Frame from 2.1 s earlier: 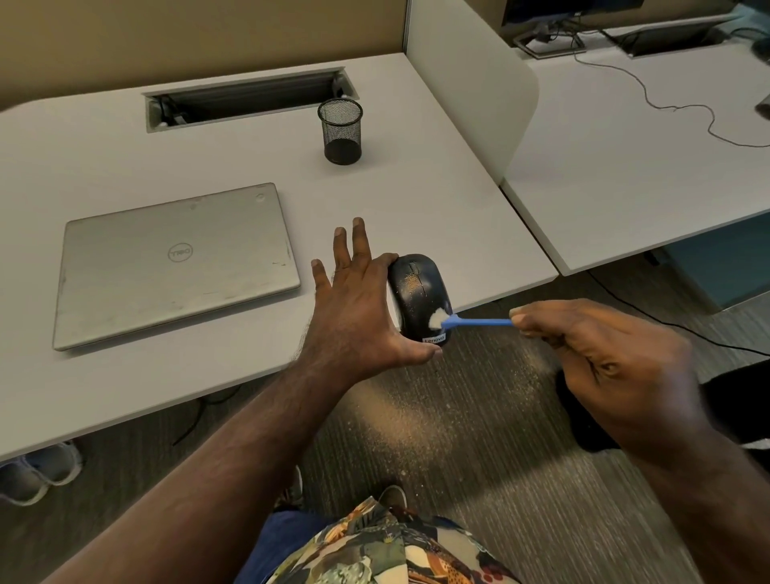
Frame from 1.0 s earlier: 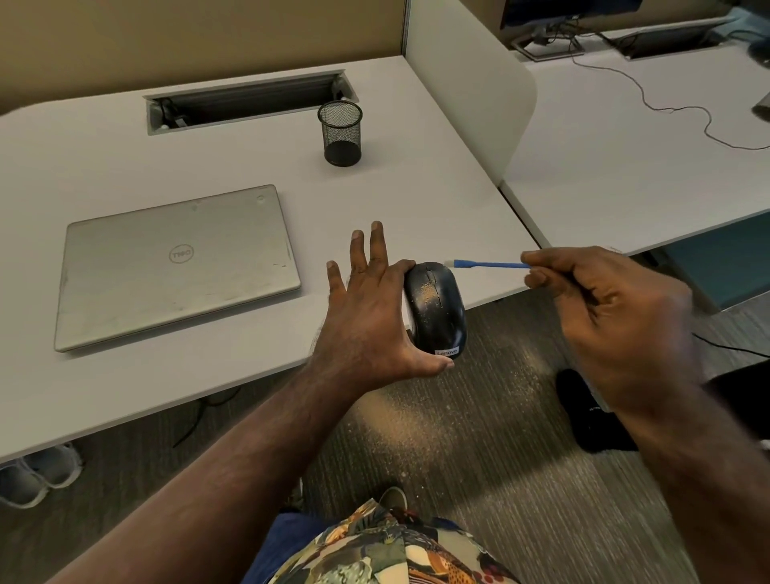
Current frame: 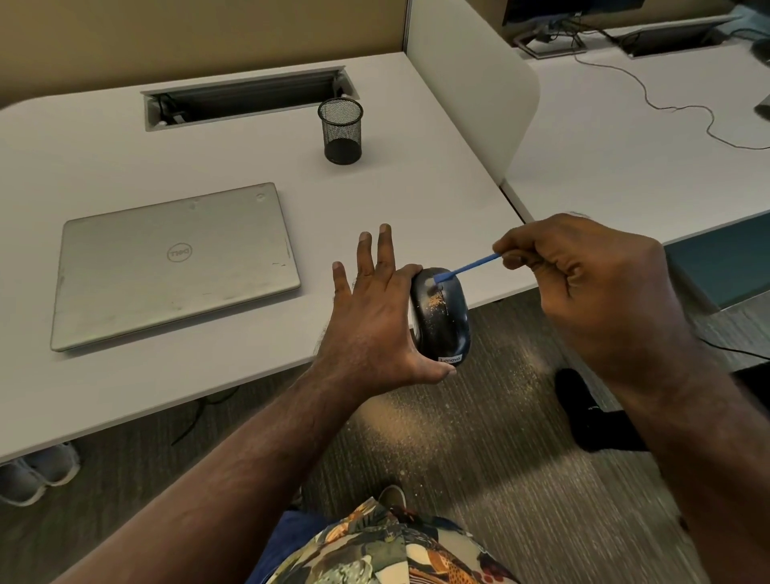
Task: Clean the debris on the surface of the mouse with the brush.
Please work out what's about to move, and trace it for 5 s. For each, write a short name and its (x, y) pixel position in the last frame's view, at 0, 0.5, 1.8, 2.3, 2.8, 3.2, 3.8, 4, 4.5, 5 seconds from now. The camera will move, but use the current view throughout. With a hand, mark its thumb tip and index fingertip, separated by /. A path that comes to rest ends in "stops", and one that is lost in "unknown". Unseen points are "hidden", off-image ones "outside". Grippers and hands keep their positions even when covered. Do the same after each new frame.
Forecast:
black computer mouse: (439, 314) (441, 316) (435, 314) (432, 312) (431, 307) (429, 304) (419, 295) (426, 298) (423, 298) (419, 299)
small blue brush: (473, 265) (462, 296) (475, 289) (478, 290) (494, 289) (502, 277) (493, 312) (459, 313) (487, 291) (478, 298)
left hand: (458, 370)/(421, 259) (458, 369)/(421, 259) (453, 368)/(414, 260) (450, 364)/(411, 258) (449, 360)/(410, 256) (449, 359)/(408, 253) (440, 348)/(393, 248) (447, 351)/(402, 249) (443, 351)/(398, 250) (440, 352)/(394, 251)
right hand: (521, 252)/(501, 237) (524, 277)/(490, 273) (534, 282)/(508, 266) (538, 288)/(510, 271) (555, 287)/(531, 271) (567, 277)/(546, 263) (551, 310)/(536, 296) (502, 318)/(497, 290) (529, 300)/(526, 280) (543, 298)/(516, 284)

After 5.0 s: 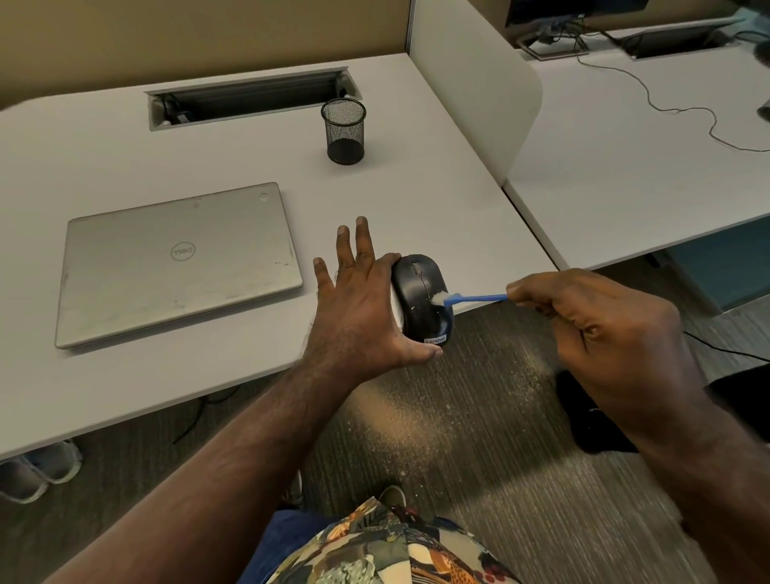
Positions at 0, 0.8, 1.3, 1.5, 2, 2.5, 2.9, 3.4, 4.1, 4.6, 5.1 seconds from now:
black computer mouse: (421, 299) (419, 301) (413, 297) (421, 301) (417, 299) (440, 312) (440, 309) (429, 301) (422, 295) (425, 295) (417, 287)
small blue brush: (481, 297) (492, 313) (482, 333) (494, 288) (488, 308) (461, 270) (477, 260) (470, 295) (472, 328) (487, 316) (485, 332)
left hand: (442, 352)/(397, 251) (440, 355)/(397, 253) (435, 350)/(387, 249) (441, 357)/(397, 252) (438, 354)/(394, 250) (455, 367)/(422, 257) (455, 363)/(421, 255) (447, 356)/(408, 250) (441, 350)/(398, 248) (447, 348)/(400, 246) (442, 340)/(390, 240)
right hand: (546, 297)/(519, 284) (548, 316)/(524, 295) (539, 337)/(518, 317) (555, 299)/(541, 277) (548, 305)/(533, 288) (510, 273)/(490, 253) (529, 257)/(512, 241) (528, 293)/(500, 279) (527, 326)/(504, 311) (542, 316)/(535, 295) (542, 327)/(527, 311)

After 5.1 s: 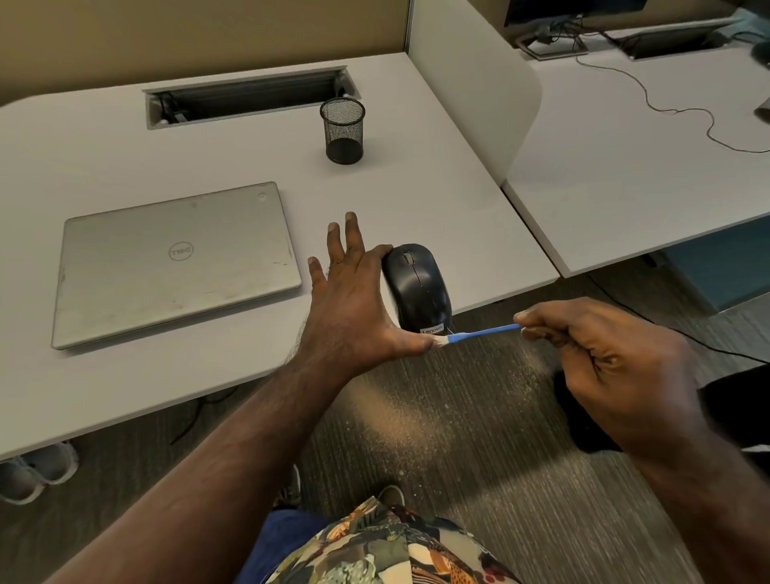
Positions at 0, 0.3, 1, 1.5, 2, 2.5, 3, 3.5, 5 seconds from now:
black computer mouse: (417, 288) (417, 288) (427, 293) (428, 300) (437, 311) (439, 313) (437, 308) (434, 301) (433, 312)
small blue brush: (486, 332) (498, 309) (508, 283) (490, 296) (473, 269) (466, 264) (481, 275) (491, 282) (481, 281)
left hand: (442, 341)/(390, 240) (442, 341)/(391, 241) (449, 350)/(402, 240) (447, 357)/(406, 248) (451, 368)/(420, 252) (454, 369)/(421, 253) (451, 364)/(417, 252) (449, 358)/(414, 247) (446, 368)/(415, 253)
right hand: (543, 328)/(527, 311) (561, 309)/(546, 292) (574, 283)/(558, 266) (554, 278)/(538, 267) (535, 254)/(514, 240) (520, 259)/(502, 242) (539, 264)/(518, 252) (557, 273)/(531, 261) (543, 258)/(522, 248)

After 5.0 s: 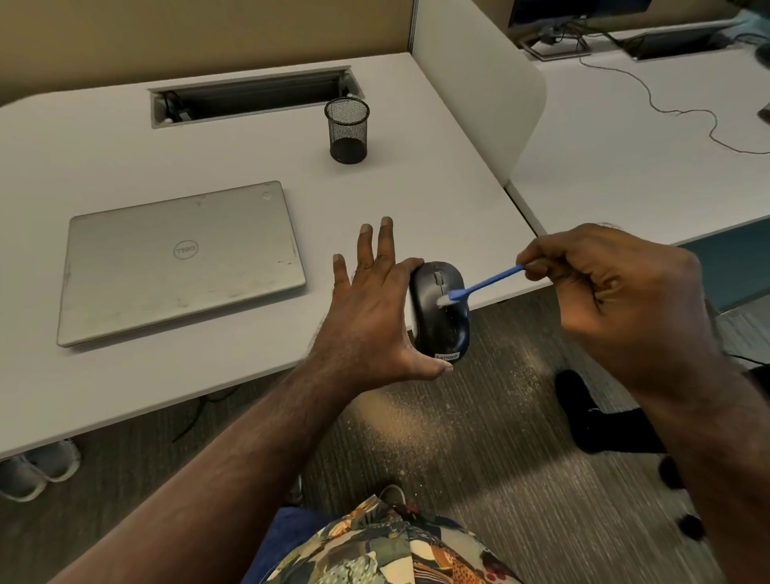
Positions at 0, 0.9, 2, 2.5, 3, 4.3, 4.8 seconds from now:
black computer mouse: (439, 311) (441, 316) (432, 298) (422, 292) (426, 300) (397, 292) (372, 248)
small blue brush: (488, 281) (491, 270) (473, 310) (495, 312) (508, 268) (512, 253) (476, 228)
left hand: (452, 367)/(421, 253) (455, 374)/(423, 256) (452, 354)/(408, 247) (444, 349)/(395, 244) (447, 359)/(403, 248) (417, 339)/(378, 245) (386, 282)/(357, 225)
right hand: (551, 258)/(529, 248) (555, 250)/(535, 240) (540, 300)/(517, 286) (559, 301)/(529, 289) (575, 269)/(555, 253) (568, 242)/(558, 233) (524, 225)/(516, 211)

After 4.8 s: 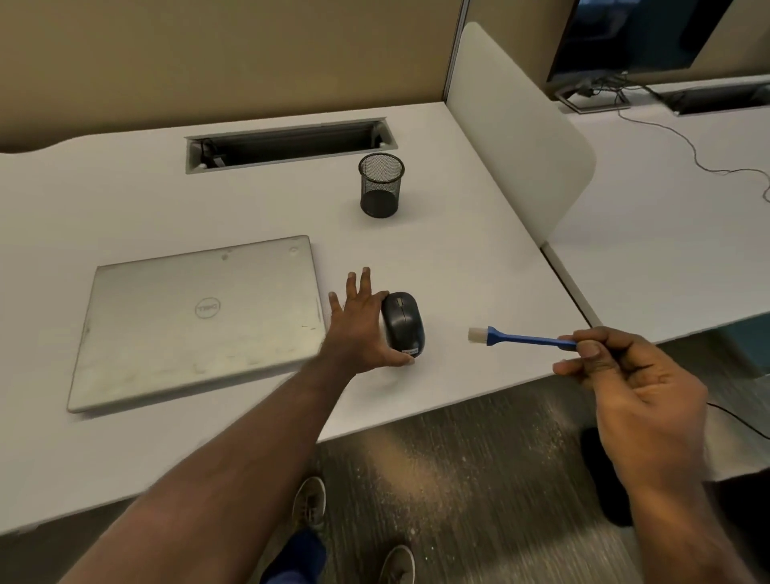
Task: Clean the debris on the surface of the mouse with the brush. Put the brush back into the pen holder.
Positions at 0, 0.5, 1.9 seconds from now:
small blue brush: (532, 340) (510, 335) (397, 155)
left hand: (417, 360)/(388, 292) (417, 346)/(394, 290) (248, 291)/(232, 267)
right hand: (590, 344)/(583, 330) (562, 341)/(556, 327) (409, 143)/(409, 141)

